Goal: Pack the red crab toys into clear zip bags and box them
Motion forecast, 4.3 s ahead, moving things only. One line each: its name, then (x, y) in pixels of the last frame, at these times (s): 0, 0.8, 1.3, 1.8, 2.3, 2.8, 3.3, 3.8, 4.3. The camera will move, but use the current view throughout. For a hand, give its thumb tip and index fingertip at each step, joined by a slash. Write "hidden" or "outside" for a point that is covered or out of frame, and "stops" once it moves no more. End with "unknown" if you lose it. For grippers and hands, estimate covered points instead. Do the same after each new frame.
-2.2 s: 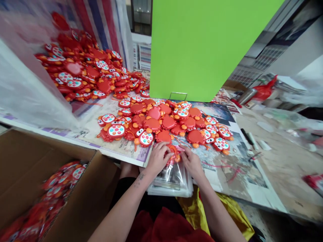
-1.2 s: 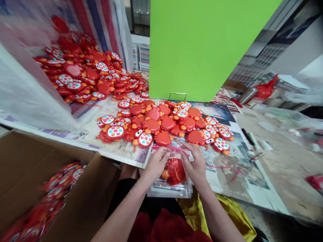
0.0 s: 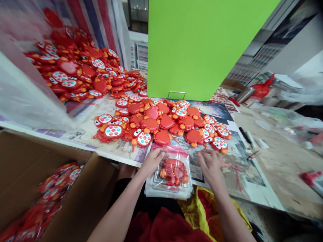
red crab toy: (174, 171) (174, 171) (168, 165) hidden hidden hidden hidden hidden hidden
clear zip bag: (173, 171) (172, 173) (168, 166) outside hidden hidden hidden hidden hidden
red crab toy: (193, 136) (193, 136) (193, 136) (193, 136) (193, 136) (192, 141) (197, 150) (178, 144) (177, 144)
left hand: (167, 153)/(167, 153) (162, 154)/(163, 156) (156, 148)/(155, 144) unknown
right hand: (199, 155)/(197, 154) (190, 157)/(189, 160) (187, 156)/(186, 149) (187, 156)/(183, 153) (193, 137)/(195, 130) (191, 140)/(191, 135) (198, 145)/(203, 141) (182, 142)/(183, 139) (182, 142)/(183, 138)

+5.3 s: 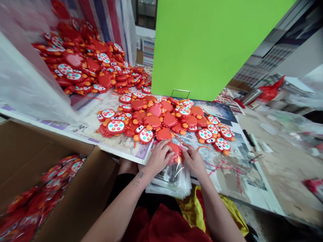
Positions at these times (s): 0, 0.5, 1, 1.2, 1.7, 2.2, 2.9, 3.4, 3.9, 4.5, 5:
red crab toy: (174, 153) (173, 169) (174, 168) (172, 171) (174, 168) (174, 168) (174, 170) (174, 169) (174, 168) (177, 168) (173, 164)
left hand: (173, 152)/(172, 153) (172, 148)/(171, 144) (168, 151)/(171, 147) (167, 152)/(171, 145) (168, 152)/(172, 146) (168, 153)/(173, 149) (168, 152)/(174, 148) (168, 152)/(172, 147) (168, 150)/(169, 148) (166, 152)/(166, 154) (165, 146)/(164, 141)
right hand: (185, 149)/(183, 145) (186, 147)/(184, 142) (174, 147)/(171, 141) (167, 147)/(163, 139) (177, 146)/(176, 138) (176, 144)/(173, 141) (169, 147)/(171, 148) (224, 162)/(226, 164) (185, 155)/(185, 157) (192, 156)/(192, 159) (188, 157)/(185, 154)

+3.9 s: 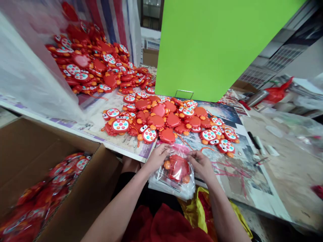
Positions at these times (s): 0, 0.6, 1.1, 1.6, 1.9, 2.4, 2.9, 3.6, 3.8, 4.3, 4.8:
red crab toy: (177, 168) (180, 168) (176, 163) (5, 153) (5, 153) hidden hidden hidden hidden hidden hidden
clear zip bag: (175, 170) (176, 170) (175, 166) (14, 156) (14, 156) hidden hidden hidden hidden hidden hidden
red crab toy: (167, 136) (167, 136) (167, 136) (167, 136) (167, 136) (167, 136) (168, 136) (182, 132) (199, 143) (185, 154) (188, 159)
left hand: (171, 150)/(172, 148) (169, 152)/(169, 154) (168, 146)/(167, 141) unknown
right hand: (188, 156)/(187, 157) (195, 157)/(195, 159) (191, 158)/(188, 155) (186, 158)/(185, 155) (185, 158)/(184, 152) (185, 158)/(185, 153) (169, 139)/(169, 130) (185, 135)/(183, 130) (199, 146)/(197, 139) (195, 152)/(186, 144) (193, 157)/(192, 144)

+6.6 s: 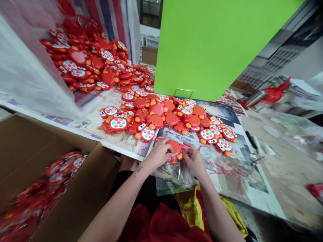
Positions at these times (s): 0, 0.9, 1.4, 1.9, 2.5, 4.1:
red crab toy: (174, 151) (175, 165) (176, 167) (176, 165) (174, 165) hidden
clear zip bag: (174, 172) (175, 163) (175, 167) (176, 165) (175, 166) hidden
left hand: (174, 154)/(173, 155) (168, 147)/(170, 149) (171, 149)/(177, 147) (168, 148)/(171, 147) (169, 149)/(168, 150) (137, 146)/(130, 128)
right hand: (183, 152)/(183, 144) (190, 148)/(192, 140) (175, 145)/(169, 135) (214, 154)/(213, 152) (188, 152)/(186, 153) (190, 154)/(186, 153)

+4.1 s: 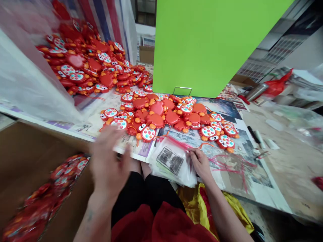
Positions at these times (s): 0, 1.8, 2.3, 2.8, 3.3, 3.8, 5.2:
red crab toy: (208, 131) (199, 140) (204, 138) (185, 140) (180, 143) (178, 149) (177, 168)
clear zip bag: (172, 160) (172, 160) (172, 160) (176, 164) (174, 165) (175, 166) (177, 167)
left hand: (136, 147)/(129, 130) (178, 151)/(175, 148) (179, 150)/(178, 146) (179, 152)/(179, 149) (179, 149)/(176, 148) (179, 149)/(177, 150) (175, 146)/(170, 138)
right hand: (191, 152)/(187, 151) (198, 146)/(197, 134) (208, 142)/(213, 135) (190, 140)/(192, 134) (185, 140)/(182, 134) (184, 140)/(180, 138) (193, 148)/(193, 140)

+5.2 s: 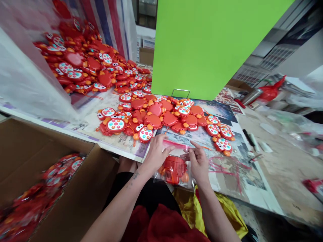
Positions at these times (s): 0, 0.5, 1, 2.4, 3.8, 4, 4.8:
clear zip bag: (173, 167) (174, 168) (175, 170) (176, 168) outside hidden hidden
left hand: (172, 147)/(168, 139) (173, 151)/(177, 150) (173, 152)/(179, 152) (168, 152)/(170, 148) unknown
right hand: (190, 149)/(190, 142) (186, 150)/(184, 141) (181, 146)/(178, 140) (191, 155)/(191, 146) (187, 154)/(185, 153) (187, 154)/(185, 153) unknown

